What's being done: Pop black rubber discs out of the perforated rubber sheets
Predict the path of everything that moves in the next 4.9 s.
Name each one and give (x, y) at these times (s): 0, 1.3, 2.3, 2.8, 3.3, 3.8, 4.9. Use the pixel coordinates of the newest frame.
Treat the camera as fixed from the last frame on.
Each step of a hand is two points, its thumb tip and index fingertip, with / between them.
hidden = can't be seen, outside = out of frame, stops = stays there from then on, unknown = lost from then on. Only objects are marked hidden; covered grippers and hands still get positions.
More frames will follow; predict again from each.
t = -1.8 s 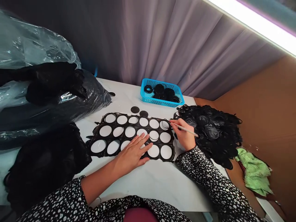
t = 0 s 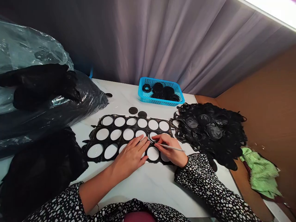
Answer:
perforated black rubber sheet: (129, 139) (131, 140) (130, 143) (131, 142) (131, 145) (130, 146) (130, 140)
slim metal tweezers: (170, 147) (171, 164) (184, 139) (198, 137) (157, 162) (154, 187) (156, 144)
bunch of black rubber rings: (154, 138) (157, 155) (159, 143) (177, 132) (142, 159) (142, 159) (142, 140)
left hand: (148, 154)/(152, 143) (147, 176)/(152, 165) (147, 180)/(154, 167) (156, 183)/(162, 162) (137, 182)/(139, 167) (136, 179)/(139, 167) (142, 164)/(140, 148)
right hand: (156, 144)/(158, 147) (155, 163)/(160, 167) (164, 141)/(171, 144) (181, 133)/(182, 134) (140, 166)/(146, 168) (140, 168)/(140, 172) (142, 146)/(146, 148)

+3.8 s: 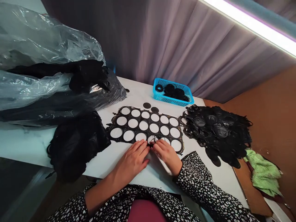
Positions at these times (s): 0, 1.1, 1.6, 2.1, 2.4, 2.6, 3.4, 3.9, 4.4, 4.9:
slim metal tweezers: (163, 164) (167, 131) (178, 116) (181, 114) (178, 112) (185, 112) (166, 117) (178, 102) (156, 115) (153, 124)
bunch of black rubber rings: (154, 142) (154, 127) (170, 114) (164, 116) (163, 115) (169, 108) (160, 115) (185, 98) (147, 115) (145, 116)
left hand: (149, 156)/(151, 148) (153, 147)/(152, 135) (152, 149)/(152, 136) (156, 134)/(155, 123) (155, 135)/(154, 123) (154, 135)/(154, 123) (155, 134)/(155, 123) (155, 135)/(155, 123) (146, 134)/(144, 122) (146, 135)/(143, 123)
right hand: (152, 149)/(151, 152) (155, 132)/(158, 134) (171, 113)/(172, 117) (170, 112)/(173, 112) (169, 109)/(171, 110) (172, 105)/(174, 107) (156, 119)/(159, 121) (171, 102)/(171, 105) (146, 118)/(150, 120) (145, 121)/(145, 122)

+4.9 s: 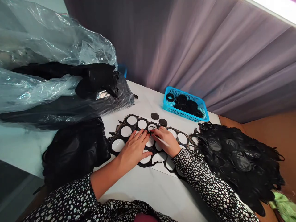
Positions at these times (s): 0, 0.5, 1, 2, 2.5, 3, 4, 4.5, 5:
perforated black rubber sheet: (149, 145) (149, 146) (149, 147) (149, 148) (149, 148) (148, 148) (154, 142) (154, 142) (150, 141)
slim metal tweezers: (160, 140) (177, 117) (156, 128) (152, 110) (144, 121) (141, 133) (182, 144) (184, 149) (245, 162)
bunch of black rubber rings: (153, 129) (166, 116) (144, 126) (143, 112) (132, 122) (130, 122) (162, 149) (160, 152) (233, 155)
left hand: (151, 151)/(150, 136) (153, 156)/(152, 138) (145, 150)/(142, 134) (141, 145)/(137, 130) (138, 145)/(133, 130) (139, 145)/(133, 132) (157, 141)/(157, 139) (153, 138)/(155, 137) (189, 159)/(192, 147)
right hand: (152, 134)/(152, 136) (165, 116)/(169, 120) (144, 130)/(148, 133) (143, 113)/(146, 115) (133, 126)/(137, 127) (135, 124)/(136, 128) (169, 143)/(173, 146) (175, 154)/(177, 153) (246, 159)/(243, 159)

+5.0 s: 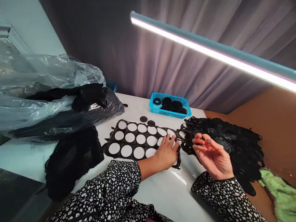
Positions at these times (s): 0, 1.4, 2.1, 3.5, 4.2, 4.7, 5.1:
slim metal tweezers: (210, 142) (161, 141) (176, 125) (167, 125) (155, 129) (168, 121) (149, 123)
bunch of black rubber rings: (202, 139) (152, 138) (177, 118) (160, 122) (145, 134) (156, 123) (138, 127)
left hand: (178, 153)/(179, 142) (146, 158)/(148, 146) (146, 161)/(149, 149) (135, 159)/(137, 147) (137, 157)/(138, 146) (143, 153)/(145, 140) (130, 154)/(128, 141)
right hand: (209, 139)/(211, 141) (149, 143)/(153, 145) (167, 124)/(168, 127) (158, 123)/(160, 127) (145, 132)/(151, 134) (156, 116)/(159, 118) (137, 125)/(142, 128)

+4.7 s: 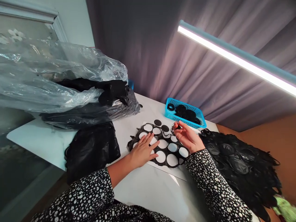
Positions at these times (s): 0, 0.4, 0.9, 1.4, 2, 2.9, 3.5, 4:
slim metal tweezers: (191, 128) (171, 127) (155, 138) (168, 129) (185, 142) (176, 167) (194, 146) (197, 145)
bunch of black rubber rings: (177, 128) (158, 129) (143, 136) (166, 122) (170, 143) (164, 154) (173, 147) (180, 146)
left hand: (156, 155)/(159, 142) (144, 154)/(144, 141) (142, 155)/(142, 143) (141, 154)/(143, 143) (153, 175)/(157, 163) (157, 175)/(159, 164) (155, 177)/(159, 164) (167, 178)/(169, 159)
right hand: (178, 121)/(179, 123) (158, 127)/(162, 130) (143, 140)/(147, 143) (164, 127)/(163, 129) (171, 143)/(175, 147) (162, 163)/(165, 168) (179, 144)/(184, 149) (187, 142)/(187, 145)

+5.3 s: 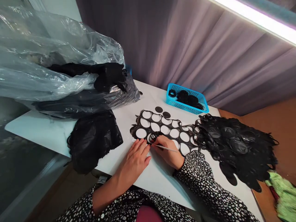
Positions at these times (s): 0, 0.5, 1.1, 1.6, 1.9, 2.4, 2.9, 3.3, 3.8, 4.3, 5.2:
slim metal tweezers: (165, 148) (187, 124) (158, 134) (153, 146) (173, 127) (211, 146) (220, 142) (223, 146) (196, 176) (195, 177) (225, 147)
bunch of black rubber rings: (154, 138) (183, 117) (146, 133) (146, 134) (166, 117) (185, 147) (194, 139) (197, 138) (188, 146) (191, 153) (191, 143)
left hand: (150, 155)/(150, 146) (149, 155)/(151, 146) (141, 153)/(141, 143) (140, 154)/(141, 143) (139, 153)/(141, 142) (164, 148)/(169, 133) (192, 135)/(192, 123) (188, 133)/(196, 119) (201, 146)/(201, 122) (195, 157)/(208, 135) (197, 152)/(192, 152)
right hand: (153, 145)/(155, 149) (175, 120)/(176, 124) (145, 139)/(150, 139) (143, 143)/(144, 146) (165, 122)/(164, 125) (194, 149)/(197, 151) (212, 142)/(209, 145) (213, 150)/(209, 151) (181, 156)/(176, 157) (182, 155)/(175, 152) (222, 151)/(216, 152)

